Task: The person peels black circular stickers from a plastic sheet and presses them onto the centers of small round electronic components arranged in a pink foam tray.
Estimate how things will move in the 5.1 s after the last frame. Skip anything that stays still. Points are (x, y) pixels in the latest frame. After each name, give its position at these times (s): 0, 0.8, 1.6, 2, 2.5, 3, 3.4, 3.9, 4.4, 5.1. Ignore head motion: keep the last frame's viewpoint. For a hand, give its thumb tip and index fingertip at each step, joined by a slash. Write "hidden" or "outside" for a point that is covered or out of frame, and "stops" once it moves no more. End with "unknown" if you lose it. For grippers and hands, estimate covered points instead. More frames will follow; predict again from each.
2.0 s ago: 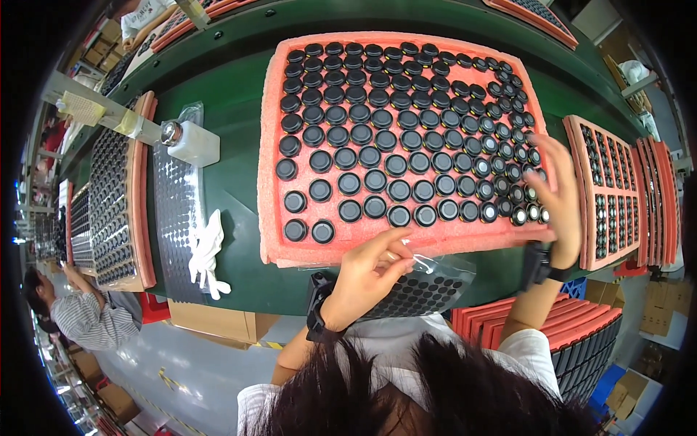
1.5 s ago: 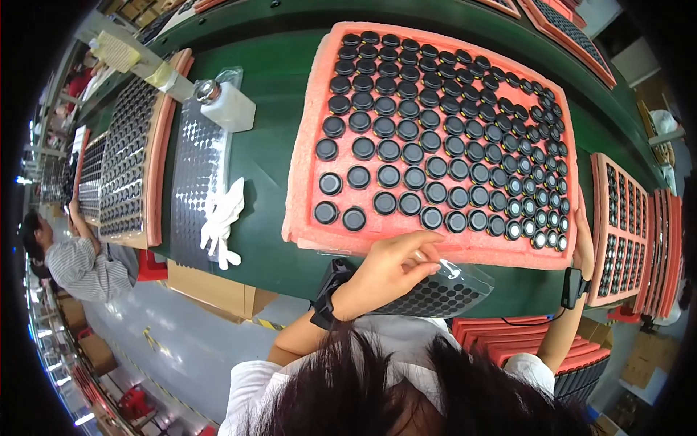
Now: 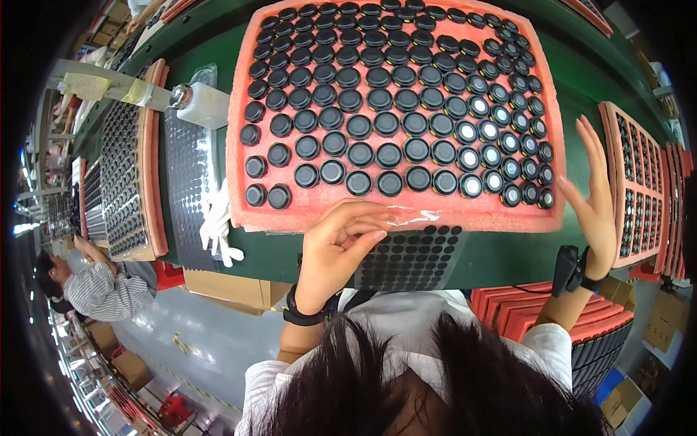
clear plastic sheet of black stickers: (408, 254) (431, 258) (426, 262) (426, 256) (421, 257) (424, 257) (424, 257) hidden hidden (415, 257)
black round sticker: hidden hidden hidden (446, 221) (439, 219) (461, 182) (451, 187) (441, 192) (429, 188) (429, 188)
black round sticker: hidden hidden hidden (462, 219) (458, 220) (454, 220) (454, 221) (451, 221) (447, 221) (467, 185)
left hand: (378, 233)/(378, 209) (410, 231)/(417, 211) (422, 226)/(420, 225) (421, 221)/(420, 220) (419, 222)/(414, 223) stops
right hand: (562, 176)/(579, 125) (448, 230)/(449, 215) (451, 233)/(459, 230) (449, 228)/(457, 220) (444, 222)/(451, 209) (460, 201)/(469, 191) unknown

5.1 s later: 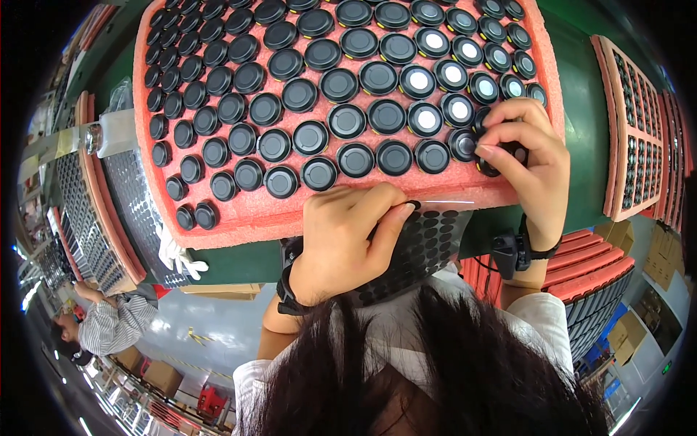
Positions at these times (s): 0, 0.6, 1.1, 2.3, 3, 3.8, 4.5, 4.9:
clear plastic sheet of black stickers: (414, 246) (413, 246) (410, 246) (406, 251) (404, 251) stops
black round sticker: (477, 147) (463, 148) (458, 144) stops
black round sticker: (414, 205) (410, 204) (409, 204) (505, 153) (486, 163) (484, 159) (487, 166) (487, 166)
left hand: (403, 206)/(396, 207) (396, 204)/(391, 206) (394, 203)/(391, 206) (381, 199)/(381, 201) (379, 199)/(381, 205) (378, 199)/(379, 204) (377, 194)/(376, 198) (385, 199)/(383, 198)
right hand: (481, 151)/(489, 144) (472, 152)/(481, 139) (472, 143)/(480, 121) (509, 168)/(514, 162) (495, 166)/(501, 160) (496, 163)/(499, 156) (487, 144)/(512, 106) (436, 216)/(433, 176)

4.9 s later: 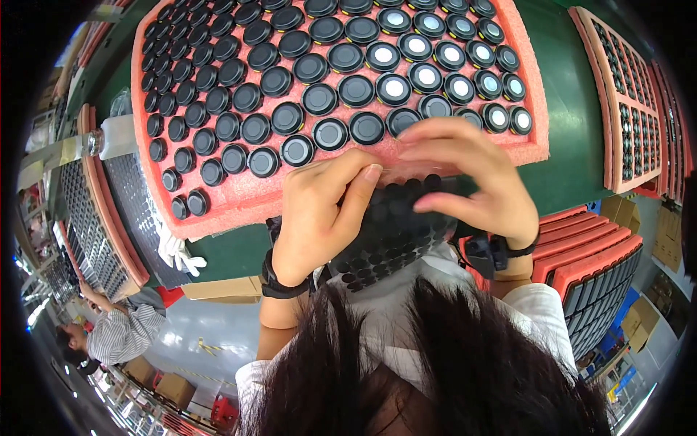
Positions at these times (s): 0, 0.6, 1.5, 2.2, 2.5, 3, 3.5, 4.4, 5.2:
clear plastic sheet of black stickers: (394, 226) (392, 225) (400, 221) (410, 221) (413, 222) (413, 223) hidden hidden (411, 225)
black round sticker: hidden hidden (405, 175) (474, 106) (468, 101) stops
black round sticker: hidden hidden hidden (439, 169) (440, 171) (440, 173) (439, 172) (437, 170) (459, 64)
left hand: (376, 174)/(373, 173) (373, 186)/(373, 176) (387, 176)/(380, 181) (387, 186)/(384, 189) (386, 191)/(384, 191) (387, 192)/(385, 192) unknown
right hand: (426, 187)/(418, 145) (419, 182)/(411, 153) (415, 176)/(414, 158) (474, 124)/(477, 118) (485, 105)/(485, 102) (479, 107)/(480, 98) (476, 108)/(480, 95) (446, 180)/(448, 161) (477, 71)/(476, 65)

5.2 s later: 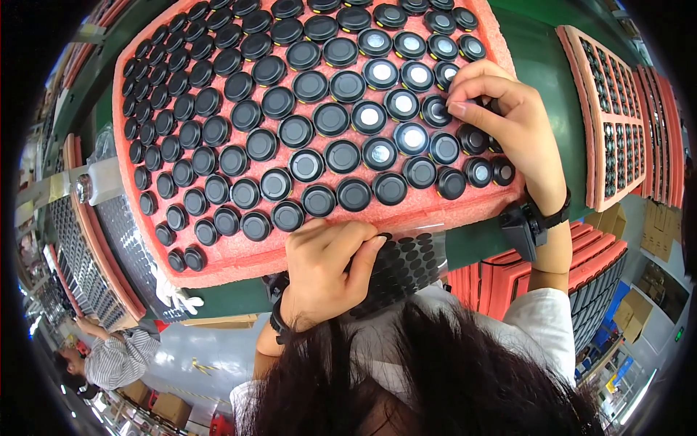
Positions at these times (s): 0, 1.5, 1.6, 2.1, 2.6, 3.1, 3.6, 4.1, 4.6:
black round sticker: (384, 237) hidden hidden (381, 231) (374, 232) (438, 56) (393, 20) stops
right hand: (457, 113)/(456, 106) (446, 113)/(442, 104) (446, 110)/(442, 98) (416, 197)/(417, 168) (382, 237)/(383, 222) (446, 67)/(448, 57) (404, 18)/(405, 16) stops

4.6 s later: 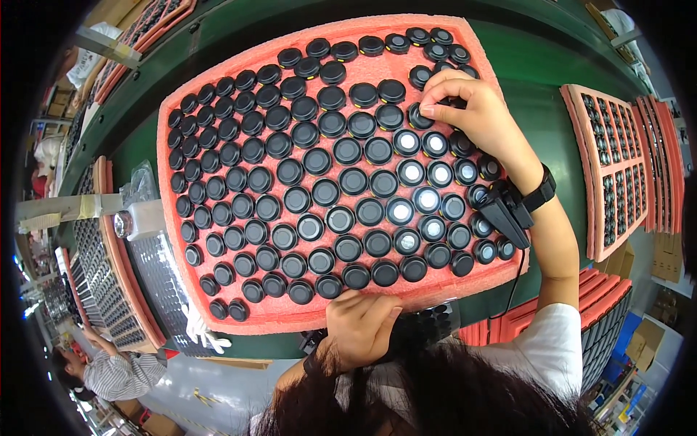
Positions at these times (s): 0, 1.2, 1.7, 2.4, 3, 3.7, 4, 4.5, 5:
black round sticker: hidden hidden hidden hidden (415, 282) (422, 312) (456, 133) (435, 135) (435, 138)
left hand: (397, 307)/(395, 305) (404, 307)/(398, 294) (386, 295)/(386, 284) (381, 289)/(380, 284) (380, 288)/(382, 289) unknown
right hand: (426, 111)/(427, 108) (429, 305)/(424, 283) (425, 300)/(426, 282) (423, 287)/(428, 279) (421, 289)/(427, 280) (437, 299)/(440, 298) (461, 136)/(465, 132) (442, 133)/(444, 129) (442, 135)/(443, 131)

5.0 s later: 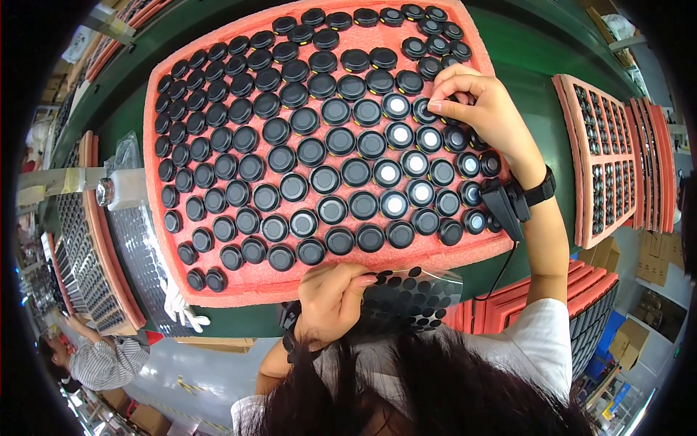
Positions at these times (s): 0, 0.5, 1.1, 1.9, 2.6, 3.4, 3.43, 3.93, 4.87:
black round sticker: hidden hidden (413, 268) (427, 285) (422, 193) (419, 194) (419, 194) (416, 190) hidden
black round sticker: hidden hidden hidden hidden hidden hidden hidden (388, 266) (395, 202)
right hand: (433, 107)/(435, 104) (431, 104)/(434, 96) (424, 261)/(423, 250) (433, 275)/(436, 267) (432, 194)/(437, 187) (431, 194)/(433, 184) (430, 193)/(432, 183) (403, 254)/(404, 237) (408, 202)/(411, 193)

